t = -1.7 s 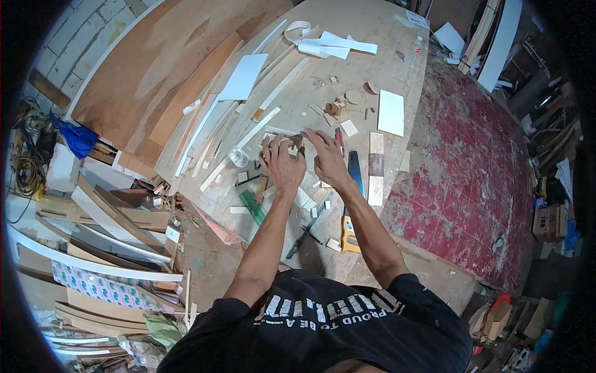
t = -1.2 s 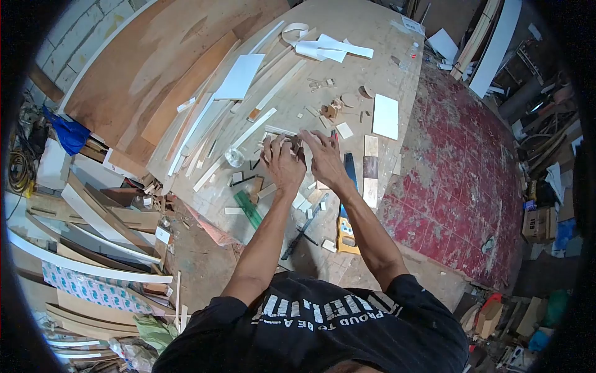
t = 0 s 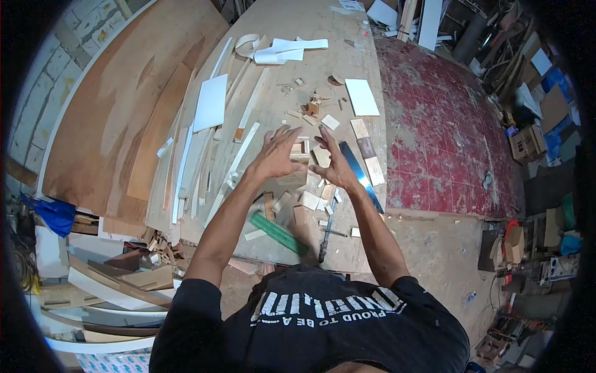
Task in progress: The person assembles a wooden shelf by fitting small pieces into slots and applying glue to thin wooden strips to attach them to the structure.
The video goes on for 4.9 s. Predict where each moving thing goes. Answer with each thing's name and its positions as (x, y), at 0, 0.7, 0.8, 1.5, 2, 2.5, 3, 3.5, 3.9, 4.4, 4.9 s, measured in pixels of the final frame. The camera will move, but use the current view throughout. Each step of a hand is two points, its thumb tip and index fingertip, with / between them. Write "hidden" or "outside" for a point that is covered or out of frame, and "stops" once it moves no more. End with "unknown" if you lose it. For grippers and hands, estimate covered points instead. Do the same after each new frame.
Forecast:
flat rectangular pale wood piece: (310, 200) (310, 200) (310, 200) (310, 200) (305, 200) (322, 156) (312, 146) stops
left hand: (301, 168)/(300, 127) (297, 159)/(304, 126) (296, 158)/(304, 125) (237, 154)/(236, 155) (264, 227)/(261, 222) (295, 160)/(294, 147) (297, 161)/(298, 147) (296, 164)/(303, 148) stops
right hand: (311, 168)/(323, 129) (307, 143)/(319, 137) (307, 143)/(318, 137) (348, 199)/(353, 205) (309, 206)/(308, 197) (323, 161)/(325, 157) (315, 150)/(311, 148) stops

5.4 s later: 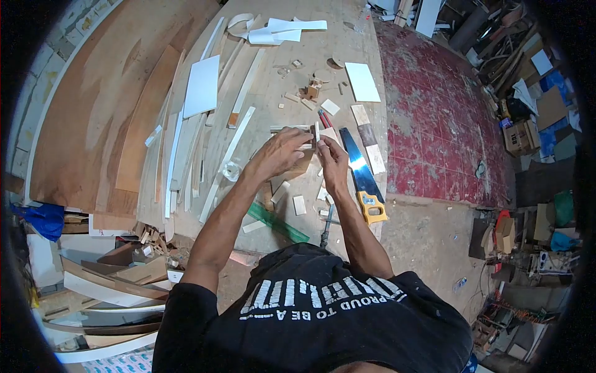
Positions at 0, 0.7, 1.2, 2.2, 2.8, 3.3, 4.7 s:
flat rectangular pale wood piece: (317, 133) (316, 132) (336, 137) (306, 195) stops
left hand: (301, 155)/(311, 136) (299, 156)/(312, 136) (302, 159)/(312, 136) (312, 155)/(317, 116) (213, 192)/(215, 194) (230, 205)/(230, 203) (332, 204)/(329, 193)
right hand: (320, 143)/(316, 138) (320, 143)/(317, 137) (338, 145)/(337, 144) (315, 202)/(320, 191) (354, 229)/(359, 234) (356, 278)/(362, 280) (385, 273)/(388, 272)

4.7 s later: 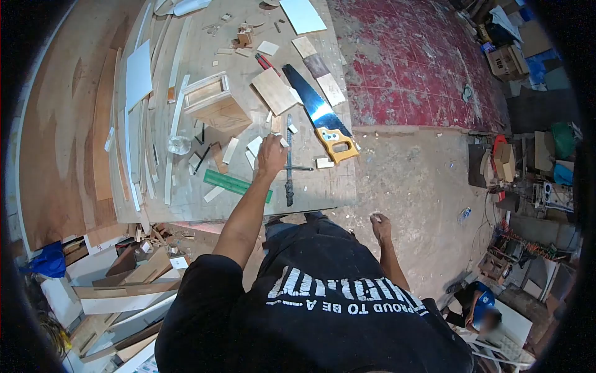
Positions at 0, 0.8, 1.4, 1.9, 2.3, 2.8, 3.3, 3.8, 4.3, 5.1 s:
small wooden block: (324, 162) (324, 162) (324, 162) (324, 162) (324, 162) (321, 167) (294, 162) hidden hidden (298, 184)
small thin wooden slat: hidden hidden hidden hidden hidden hidden hidden hidden (295, 136) (199, 163)
left hand: (287, 149)/(281, 138) (230, 184)/(228, 176) (227, 189)/(230, 183) (205, 193)/(200, 182) (189, 190)/(185, 179) (194, 190)/(190, 180) (214, 195)/(209, 183) (211, 205)/(206, 194) (217, 194)/(215, 184) (195, 164)/(202, 160)
right hand: (370, 216)/(374, 214) (296, 164)/(305, 167) (296, 203)/(307, 211) (292, 191)/(297, 189) (305, 190)/(313, 192) (327, 174)/(326, 165) (301, 159)/(300, 152) (287, 150)/(292, 149) (291, 137)/(296, 129) (203, 176)/(196, 152)

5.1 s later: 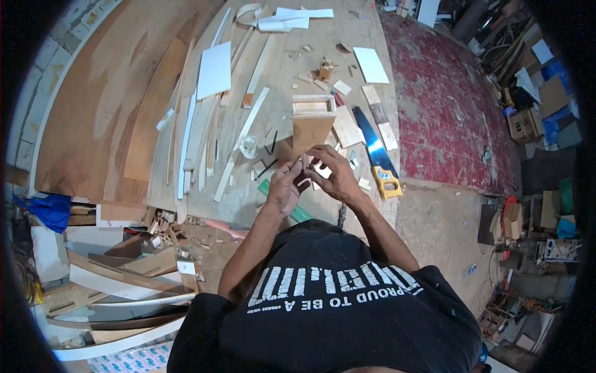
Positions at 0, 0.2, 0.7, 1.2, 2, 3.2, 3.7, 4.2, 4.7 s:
small thin wooden slat: (304, 162) (305, 152) (291, 107) (290, 105) (291, 104) (357, 107) (362, 120) (360, 124) (295, 110)
left hand: (299, 163)/(303, 161) (297, 152)/(302, 153) (285, 129)/(283, 123) (291, 122)/(281, 104) (301, 123)/(293, 92) (294, 122)/(293, 91) (295, 122)/(295, 91) (295, 122)/(295, 91) (298, 130)/(295, 97)
right hand: (307, 174)/(308, 152) (308, 161)/(310, 141) (297, 112)/(295, 99) (298, 111)/(293, 100) (292, 115)/(296, 111) (350, 101)/(354, 101) (358, 117)/(361, 116) (355, 121)/(358, 120) (295, 114)/(302, 109)

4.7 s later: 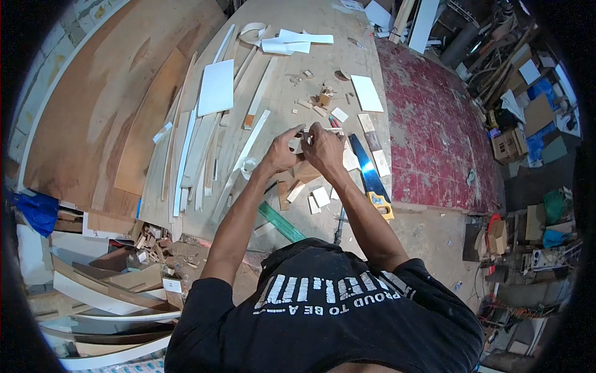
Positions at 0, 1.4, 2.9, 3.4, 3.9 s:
small thin wooden slat: (305, 137) (341, 157) (377, 134) (368, 135) (369, 132)
left hand: (307, 156)/(305, 125) (331, 168)/(337, 149) (381, 157)/(377, 145) stops
right hand: (305, 141)/(312, 137) (347, 157)/(346, 151) (377, 132)/(374, 130) (374, 134)/(372, 133) (373, 130)/(371, 128)

